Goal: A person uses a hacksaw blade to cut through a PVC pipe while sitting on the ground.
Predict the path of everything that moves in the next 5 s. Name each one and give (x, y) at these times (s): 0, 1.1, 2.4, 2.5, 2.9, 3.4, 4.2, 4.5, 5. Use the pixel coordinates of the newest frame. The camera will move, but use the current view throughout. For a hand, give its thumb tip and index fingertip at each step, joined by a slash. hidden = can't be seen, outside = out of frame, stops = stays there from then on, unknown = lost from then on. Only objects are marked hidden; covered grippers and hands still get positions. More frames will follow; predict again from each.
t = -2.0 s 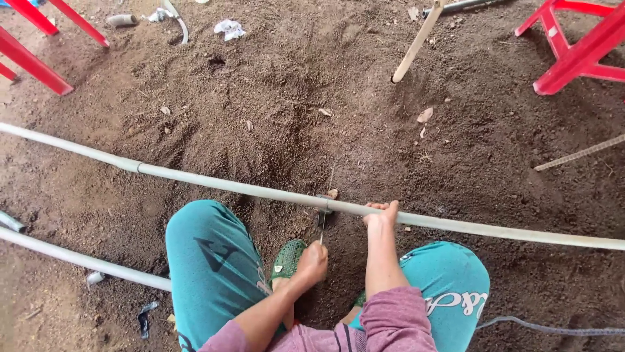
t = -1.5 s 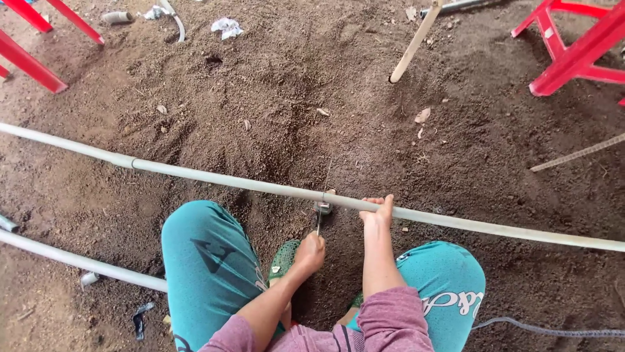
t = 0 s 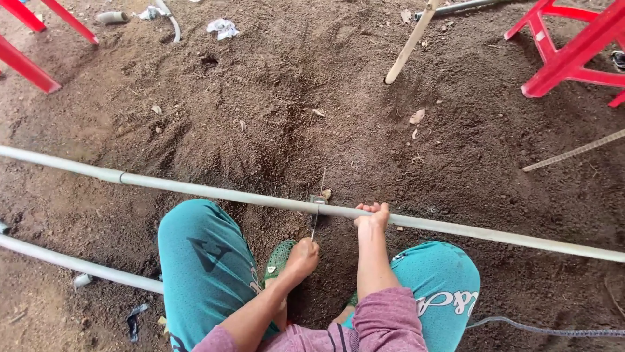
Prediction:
hacksaw blade: (318, 203) (318, 202) (318, 214) (319, 209) (317, 198) (316, 189) (313, 195) (318, 196) (313, 188)
left hand: (313, 249)/(313, 261) (321, 245)/(324, 254) (320, 259)/(319, 270) (317, 252)/(319, 264) (313, 240)/(314, 247) (317, 236)/(316, 244) (314, 238)/(317, 248) stops
right hand: (388, 206)/(379, 206) (388, 197)/(381, 197) (391, 196)/(382, 195) (392, 195)/(383, 195) (390, 193)/(380, 194) (387, 192)/(377, 193) (386, 196)/(377, 196) (392, 196)/(383, 197) (387, 196)/(377, 196)

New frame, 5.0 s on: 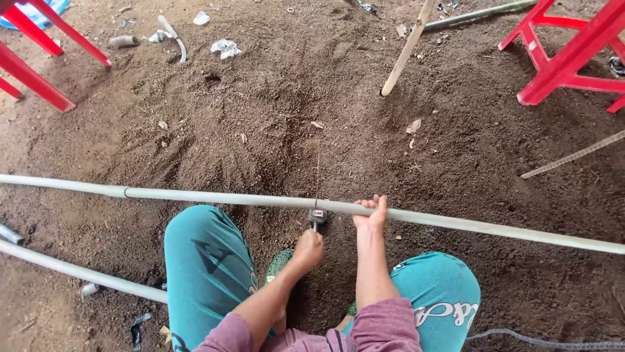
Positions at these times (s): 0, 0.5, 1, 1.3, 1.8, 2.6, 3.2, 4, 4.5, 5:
long pale PVC pipe with a joint: (298, 202) (302, 204) (304, 206) (303, 207) (306, 205) (302, 207) (299, 206) (300, 208) (304, 210) (305, 215)
hacksaw blade: (317, 191) (321, 206) (322, 219) (322, 211) (325, 218) (320, 214) (318, 196) (320, 199) (323, 216) (324, 209)
left hand: (320, 239)/(322, 251) (323, 252)/(323, 262) (324, 276)/(320, 281) (323, 255)/(324, 267) (324, 267)/(323, 279) (318, 261)/(321, 273) (320, 247)/(317, 253) (322, 244)/(325, 255) (325, 263)/(322, 274) (325, 257)/(328, 265)

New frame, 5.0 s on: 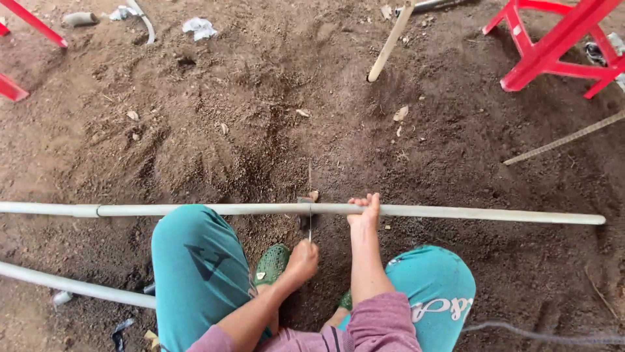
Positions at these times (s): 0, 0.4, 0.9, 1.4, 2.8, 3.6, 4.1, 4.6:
long pale PVC pipe with a joint: (291, 208) (293, 207) (292, 202) (292, 195) (300, 196) (296, 205) (293, 198) (303, 190)
hacksaw blade: (311, 201) (314, 210) (311, 210) (313, 190) (321, 199) (317, 196) (313, 203) (324, 182)
left hand: (313, 250)/(316, 259) (320, 259)/(319, 273) (314, 259)/(318, 273) (314, 237)/(318, 247) (325, 249)/(329, 258) (319, 242)/(322, 251) (315, 249)/(318, 259) (326, 227)/(328, 238)
right hand: (382, 193)/(373, 196) (385, 194)/(375, 195) (385, 189)/(375, 190) (388, 181)/(377, 183) (395, 184)/(384, 185) (390, 190)/(381, 192) (382, 188)/(377, 190) (394, 182)/(387, 186)

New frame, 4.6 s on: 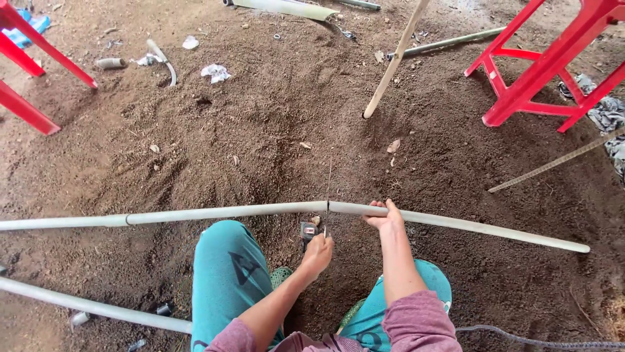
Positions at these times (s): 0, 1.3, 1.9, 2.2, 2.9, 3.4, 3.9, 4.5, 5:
hacksaw blade: (328, 198) (325, 196) (323, 194) (324, 205) (324, 222) (320, 212) (280, 214) (199, 173) (201, 147)
left hand: (330, 239)/(332, 250) (329, 232)/(328, 243) (329, 228)/(330, 240) (332, 239)/(334, 249) (333, 263)/(333, 279) (324, 252)/(324, 269) (288, 215)/(293, 223) (249, 196)/(256, 194) (253, 177)/(258, 178)
right hand: (391, 200)/(385, 203) (385, 199)/(381, 202) (382, 203)/(378, 208) (383, 201)/(379, 205) (387, 201)/(381, 204) (379, 204)/(376, 209) (390, 205)/(384, 212) (395, 201)/(390, 202) (401, 193)/(395, 193)

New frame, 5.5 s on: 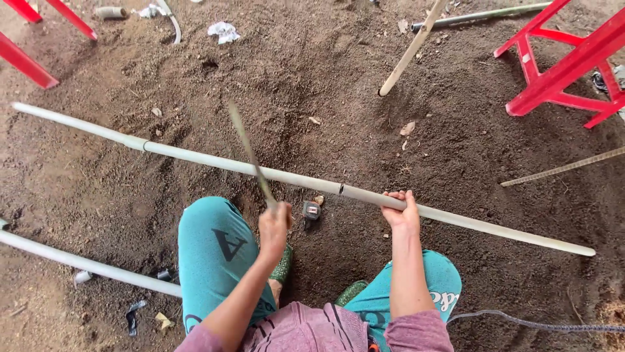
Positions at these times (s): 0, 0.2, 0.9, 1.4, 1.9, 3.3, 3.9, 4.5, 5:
long pale PVC pipe with a joint: (321, 185) (321, 185) (314, 192) (304, 200) stops
hacksaw blade: (250, 154) (319, 177) (334, 201) (325, 209) (329, 207) (328, 194) (330, 207) (330, 195) (329, 207)
left hand: (287, 202)/(296, 220) (318, 233)/(326, 242) (333, 242)/(330, 249) (322, 250)/(318, 255) (324, 250)/(326, 260) (326, 235)/(329, 244) (326, 256)/(325, 266) (329, 242)/(331, 247) (326, 255)/(326, 262)
right hand: (412, 190)/(406, 192) (411, 190)/(405, 193) (403, 199)/(397, 202) (383, 209)/(380, 211) (390, 202)/(387, 205) stops

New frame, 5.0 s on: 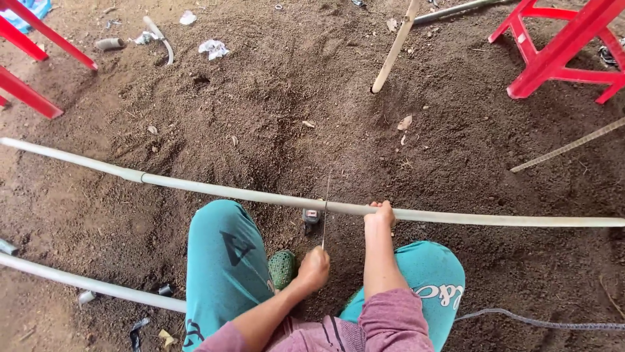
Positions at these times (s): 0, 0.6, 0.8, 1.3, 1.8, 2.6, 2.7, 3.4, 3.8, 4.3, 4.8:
hacksaw blade: (326, 209) (324, 195) (328, 209) (323, 196) (325, 199) (326, 201) (329, 212) (320, 193) (322, 198) (320, 210) (321, 201)
left hand: (326, 257)/(327, 264) (324, 233)/(325, 241) (325, 256)/(325, 267) (325, 241)/(324, 247) (328, 243)/(329, 251) (324, 242)/(326, 249) (327, 259)/(325, 271) (321, 235)/(319, 242) (320, 240)/(320, 249) (318, 262)/(315, 266) (311, 250)/(311, 258)

